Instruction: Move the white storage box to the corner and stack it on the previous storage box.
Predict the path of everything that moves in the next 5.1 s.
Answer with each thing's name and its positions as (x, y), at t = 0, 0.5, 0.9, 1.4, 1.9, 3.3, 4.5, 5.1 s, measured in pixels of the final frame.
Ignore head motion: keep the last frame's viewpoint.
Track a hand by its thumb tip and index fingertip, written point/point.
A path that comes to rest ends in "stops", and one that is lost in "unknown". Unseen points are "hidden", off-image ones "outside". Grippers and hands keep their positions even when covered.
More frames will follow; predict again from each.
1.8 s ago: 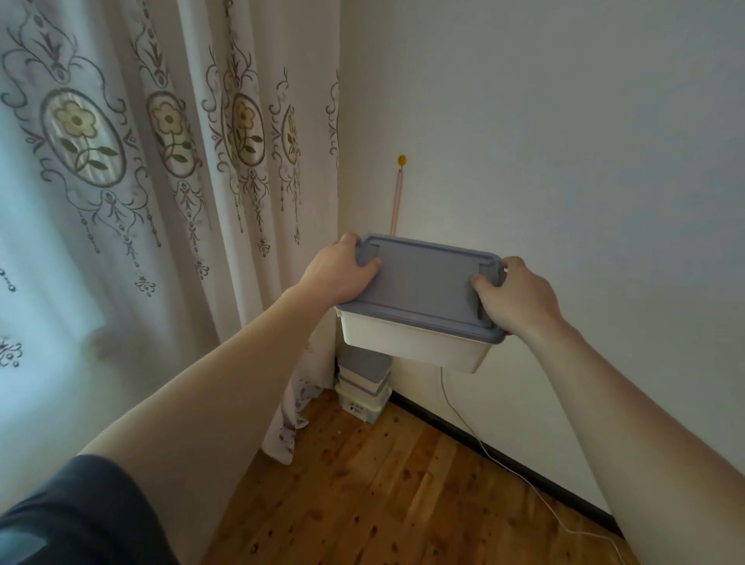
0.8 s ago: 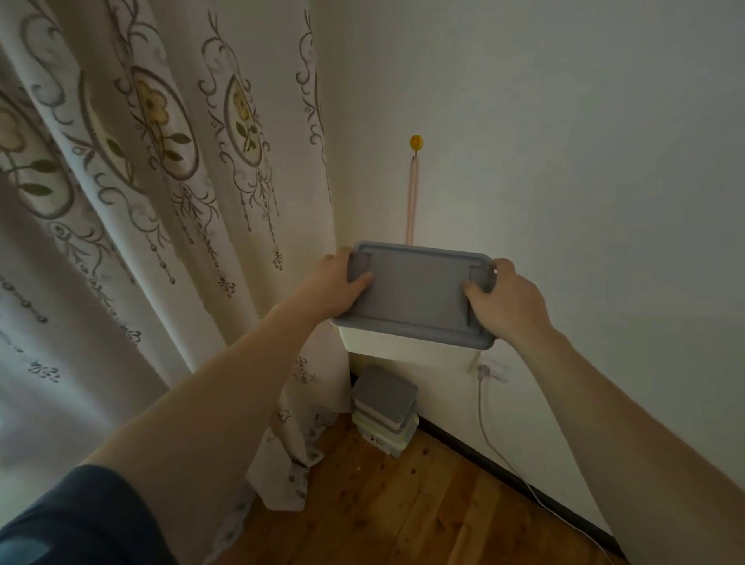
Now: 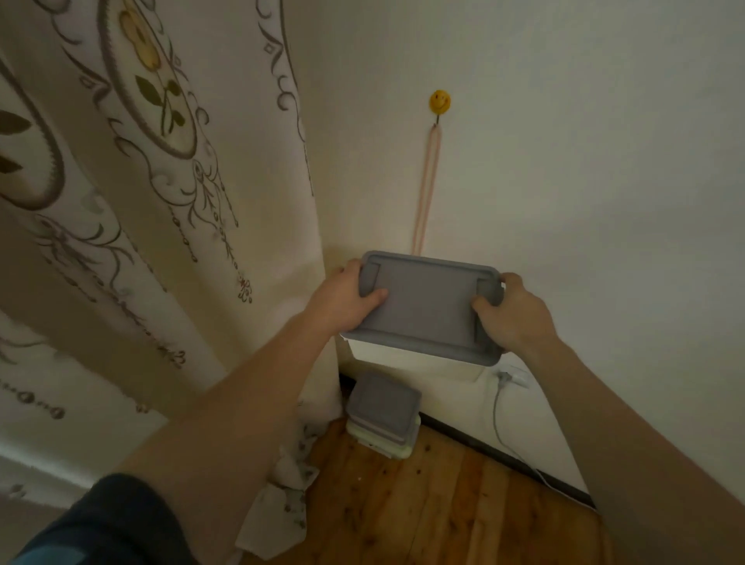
white storage box with gray lid: (424, 315) (400, 325) (395, 350) (388, 379) (383, 393) stops
left hand: (386, 288)/(364, 266) (374, 304)/(361, 287) (374, 330)/(362, 315) (372, 358)/(363, 344) (367, 371)/(361, 359) (367, 376)/(364, 361) (365, 350)/(357, 339) (352, 292)/(340, 281)
right hand: (476, 295)/(496, 280) (441, 315)/(462, 303) (429, 339)/(446, 327) (416, 370)/(432, 360) (409, 386)/(426, 376) (407, 395)/(423, 384) (421, 361)/(434, 357) (431, 296)/(447, 292)

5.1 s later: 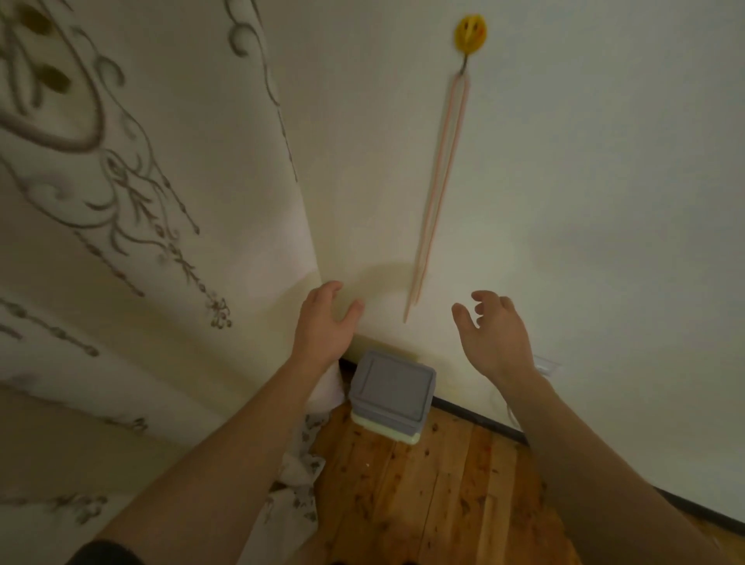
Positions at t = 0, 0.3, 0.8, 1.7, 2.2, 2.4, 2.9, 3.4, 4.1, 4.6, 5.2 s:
left hand: (357, 300)/(339, 284) (338, 295)/(319, 276) (265, 379)/(233, 345) unknown
right hand: (458, 302)/(473, 291) (451, 299)/(466, 282) (391, 328)/(398, 288) unknown

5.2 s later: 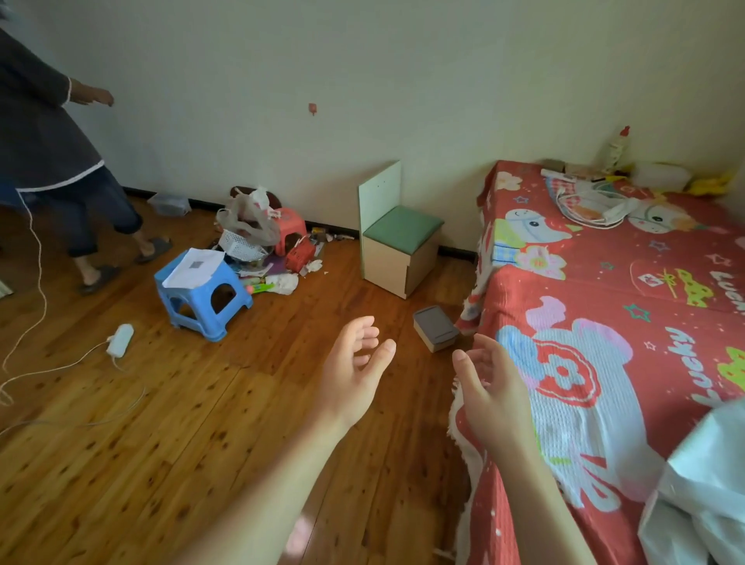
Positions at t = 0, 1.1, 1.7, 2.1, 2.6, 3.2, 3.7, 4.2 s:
left hand: (390, 340)/(377, 315) (377, 212)/(373, 207) (398, 198)/(395, 197) (431, 191)/(426, 193) (440, 208)/(433, 211) (433, 239)/(425, 243) (433, 278)/(425, 275) (435, 308)/(429, 299)
right hand: (459, 350)/(474, 332) (426, 222)/(439, 220) (441, 205)/(453, 206) (465, 199)/(473, 203) (466, 216)/(473, 221) (452, 254)/(464, 259) (445, 293)/(460, 298) (439, 321)/(458, 327)

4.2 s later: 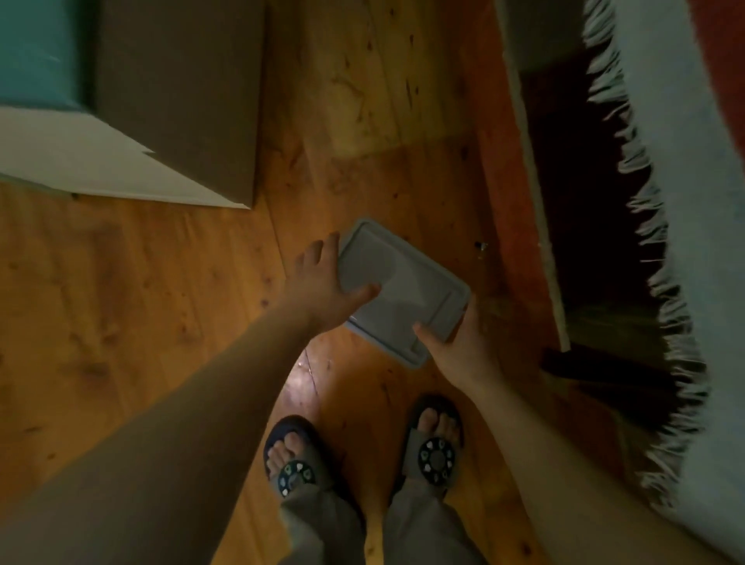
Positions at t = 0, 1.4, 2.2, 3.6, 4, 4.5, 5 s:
white storage box with gray lid: (396, 291) outside hidden hidden hidden hidden hidden

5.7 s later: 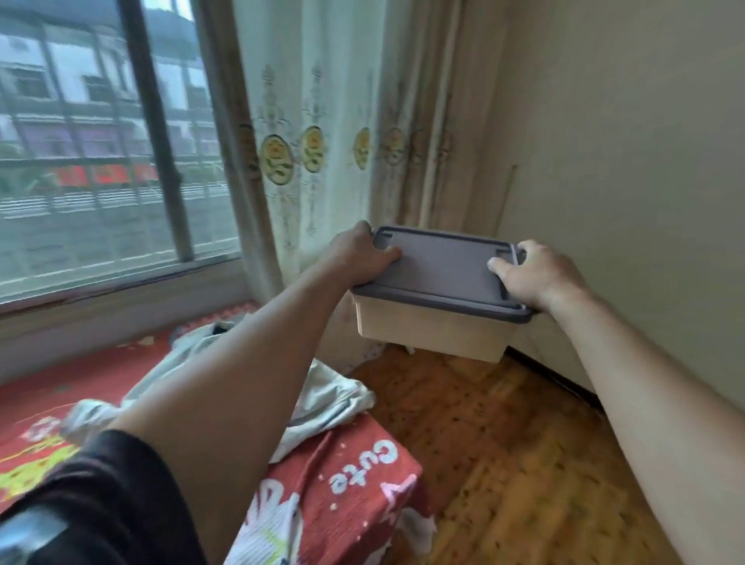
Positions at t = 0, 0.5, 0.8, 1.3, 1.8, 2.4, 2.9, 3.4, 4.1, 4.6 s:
white storage box with gray lid: (440, 289) (539, 306) (580, 307) (624, 277) (609, 252) (569, 218) (556, 214) (563, 206) (528, 198) (507, 199)
left hand: (399, 248)/(370, 239) (503, 256)/(478, 244) (548, 258)/(521, 248) (596, 238)/(566, 229) (585, 220)/(559, 212) (553, 195)/(532, 188) (541, 193)/(522, 188) (550, 189)/(532, 185) (517, 184)/(504, 182) (497, 187)/(486, 185)
right hand: (490, 257)/(508, 258) (602, 285)/(620, 289) (648, 288)/(666, 292) (686, 259)/(702, 262) (659, 235)/(672, 237) (605, 203)/(615, 204) (587, 201)/(595, 202) (590, 195)/(597, 196) (550, 189)/(555, 190) (526, 192)/(533, 193)

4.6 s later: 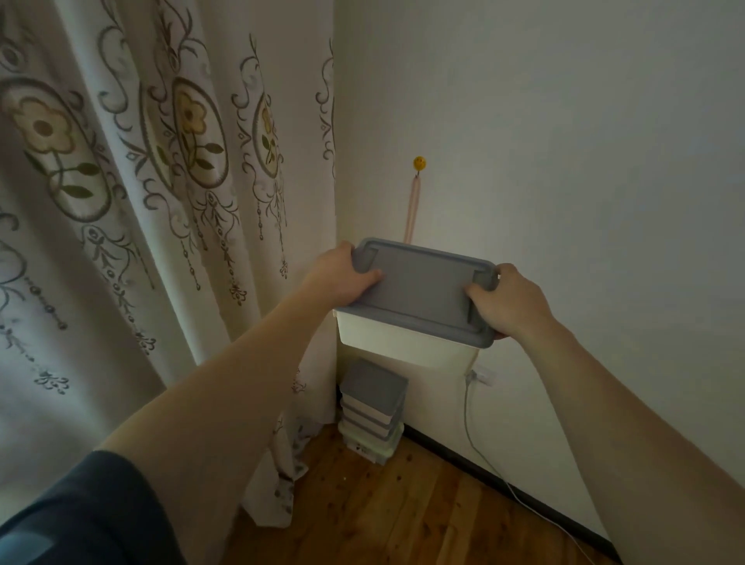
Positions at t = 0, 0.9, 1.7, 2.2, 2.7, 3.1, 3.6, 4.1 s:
white storage box with gray lid: (418, 303) (404, 305) (381, 358) (378, 371) stops
left hand: (382, 269)/(353, 253) (381, 288)/(369, 279) (364, 343)/(356, 332) (361, 356)/(356, 345) stops
right hand: (470, 285)/(487, 277) (434, 296)/(446, 293) (400, 354)/(414, 350) (399, 368)/(412, 364) (400, 371)/(411, 367) stops

